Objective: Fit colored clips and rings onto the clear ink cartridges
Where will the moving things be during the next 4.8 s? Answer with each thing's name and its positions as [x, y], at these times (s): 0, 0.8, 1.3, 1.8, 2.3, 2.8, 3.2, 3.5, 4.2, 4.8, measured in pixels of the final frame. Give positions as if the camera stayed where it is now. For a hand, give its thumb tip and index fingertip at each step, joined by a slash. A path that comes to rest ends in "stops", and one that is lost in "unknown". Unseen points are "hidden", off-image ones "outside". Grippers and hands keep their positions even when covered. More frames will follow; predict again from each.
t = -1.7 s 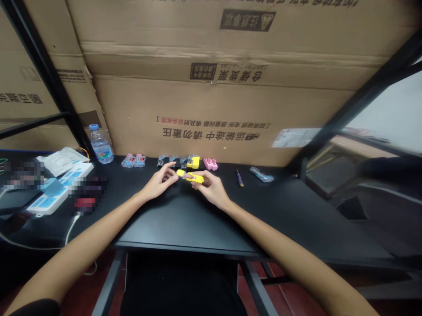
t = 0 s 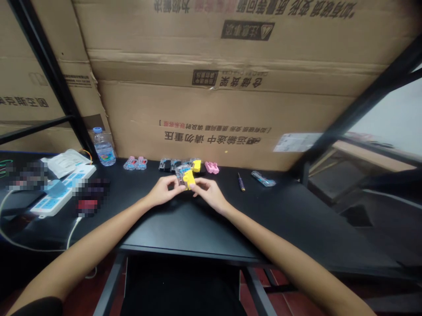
clear ink cartridge: [183, 175] [179, 175] [181, 176] [183, 167] stops
yellow clip: [189, 179] [184, 179] [185, 182] [187, 167] [186, 164] stops
clear ink cartridge: [141, 163] [141, 163] [141, 163] [141, 163] [141, 163] [141, 163] [141, 163] [147, 164] [155, 172] [170, 181]
left hand: [184, 185]/[174, 189] [181, 181]/[171, 187] [182, 184]/[173, 189] [180, 182]/[176, 183] [180, 184]/[177, 183] [167, 177]/[169, 174] [151, 174]/[151, 166] [154, 174]/[154, 170] [151, 174]/[156, 170] [170, 183]/[173, 182]
right hand: [190, 184]/[188, 183] [188, 187]/[185, 177] [188, 189]/[183, 184] [190, 173]/[185, 171] [191, 169]/[187, 169] [192, 171]/[188, 172] [214, 168]/[211, 167] [212, 175]/[208, 165] [211, 173]/[208, 169] [209, 171]/[212, 176]

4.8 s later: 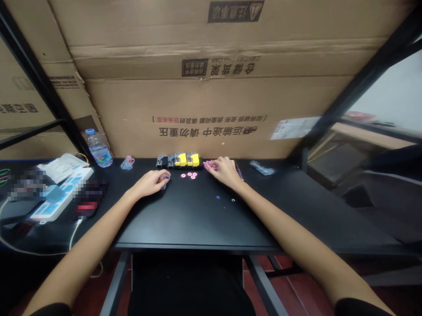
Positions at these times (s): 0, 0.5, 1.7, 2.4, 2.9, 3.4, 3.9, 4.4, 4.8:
clear ink cartridge: [128, 163] [128, 163] [142, 162] stops
pink clip: [208, 165] [208, 166] [208, 167] [207, 169] [189, 173] [182, 178] [183, 179] [183, 183] [183, 184]
left hand: [167, 180]/[171, 178] [155, 170]/[155, 162] [163, 172]/[165, 168] [166, 179]/[167, 178] [180, 184]/[179, 168] [187, 187]/[183, 168] [188, 189]/[187, 170] [188, 193]/[188, 175] [188, 193]/[187, 175]
right hand: [206, 164]/[210, 169] [206, 167]/[212, 169] [207, 167]/[214, 171] [207, 169]/[214, 172] [193, 173]/[196, 171] [185, 177]/[187, 175] [183, 178]/[183, 178] [183, 178]/[185, 184] [185, 174]/[187, 184]

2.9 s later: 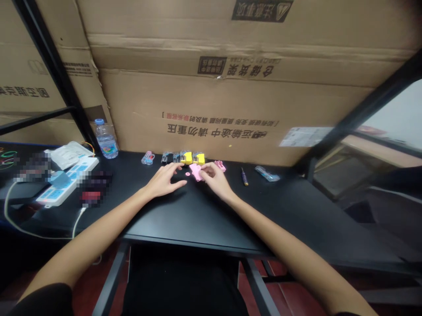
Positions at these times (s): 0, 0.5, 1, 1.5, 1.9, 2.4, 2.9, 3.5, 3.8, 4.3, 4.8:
pink clip: [196, 171] [188, 176] [189, 177] [189, 181] [188, 182] [186, 179] [184, 180] [185, 182] [185, 182] [183, 179] [180, 176]
small pink ring: hidden hidden hidden hidden hidden [198, 176] [197, 181] [191, 179] [189, 177] [189, 176] [184, 173]
left hand: [184, 182]/[185, 166] [192, 185]/[189, 165] [193, 187]/[193, 168] [192, 191]/[194, 173] [192, 191]/[192, 173] [191, 190]/[188, 174] [189, 191]/[186, 174] [188, 192]/[189, 176] [189, 192]/[190, 176] [186, 188]/[186, 173] [184, 187]/[181, 170]
right hand: [199, 171]/[202, 170] [190, 174]/[192, 173] [189, 176]/[188, 175] [189, 175]/[189, 182] [191, 172]/[192, 182] [200, 175]/[197, 173] [198, 181]/[197, 183] [190, 180]/[190, 180] [187, 180]/[190, 176] [192, 173]/[189, 172] [193, 183]/[187, 184]

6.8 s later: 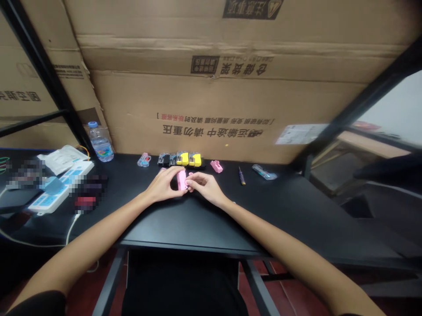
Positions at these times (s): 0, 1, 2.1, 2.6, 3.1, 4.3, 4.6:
clear ink cartridge: [159, 175] [159, 175] [163, 177] [169, 184] [176, 180] [178, 178] [179, 179]
pink clip: [182, 180] [185, 180] [194, 178] [197, 184] [191, 181] stops
left hand: [185, 190]/[186, 171] [189, 194]/[189, 168] [164, 187]/[167, 169] [173, 199]/[173, 177] [183, 196]/[183, 175] [184, 187]/[185, 172] [184, 188]/[186, 173]
right hand: [186, 182]/[186, 181] [191, 183]/[193, 184] [190, 186]/[190, 181] [189, 190]/[194, 186] [187, 184]/[189, 181] [189, 181]/[194, 180] [189, 181]/[194, 181]

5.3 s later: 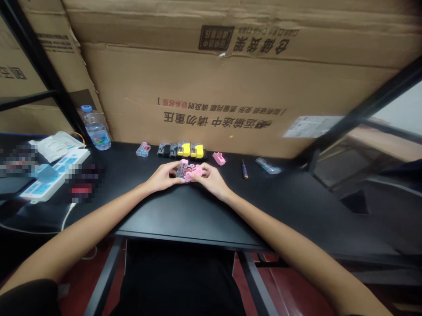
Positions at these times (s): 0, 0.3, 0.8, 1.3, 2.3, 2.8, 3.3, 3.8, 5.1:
clear ink cartridge: [181, 170] [187, 171] [187, 163] [183, 158] [184, 155] [184, 159] [163, 146] stops
clear ink cartridge: [143, 149] [143, 149] [143, 149] [143, 149] [143, 149] [143, 149] [143, 149] [143, 149] [172, 175]
pink clip: [194, 174] [195, 173] [192, 169] [194, 161] [193, 160] [189, 165] [168, 147] stops
left hand: [186, 181]/[187, 164] [185, 175]/[191, 158] [185, 172]/[184, 171] [181, 165]/[178, 170] [183, 166]/[180, 171] [186, 171]/[180, 177] [167, 146]/[164, 157] [171, 147]/[166, 159] [170, 167]/[168, 168]
right hand: [189, 175]/[195, 174] [192, 169]/[191, 170] [196, 166]/[188, 173] [196, 165]/[196, 169] [195, 165]/[197, 171] [186, 171]/[190, 181] [185, 176]/[181, 174] [184, 176]/[182, 179] [218, 158]/[218, 154]

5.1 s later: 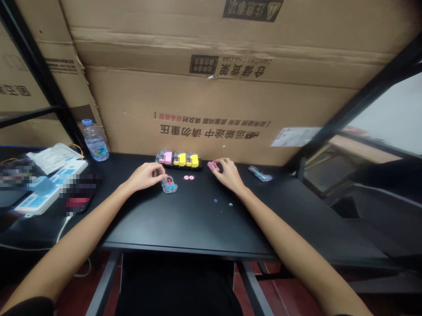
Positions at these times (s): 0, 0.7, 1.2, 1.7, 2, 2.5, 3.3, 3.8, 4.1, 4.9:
pink clip: [213, 167] [190, 174] [182, 181] [179, 181] [178, 180] [179, 181] [181, 184] [181, 186] [181, 183] [184, 178]
left hand: [167, 177]/[165, 178] [180, 189]/[180, 171] [182, 190]/[183, 171] [180, 190]/[179, 171] [179, 190]/[178, 171] [178, 190]/[180, 173] [181, 193]/[184, 176] [180, 194]/[186, 177] [182, 194]/[184, 175] [182, 189]/[185, 167]
right hand: [213, 167]/[212, 163] [191, 173]/[195, 173] [188, 174]/[190, 177] [186, 182]/[184, 182] [186, 184]/[187, 186] [185, 178]/[184, 179] [184, 183]/[188, 175] [185, 184]/[187, 176] [188, 179]/[187, 176] [184, 185]/[185, 186]

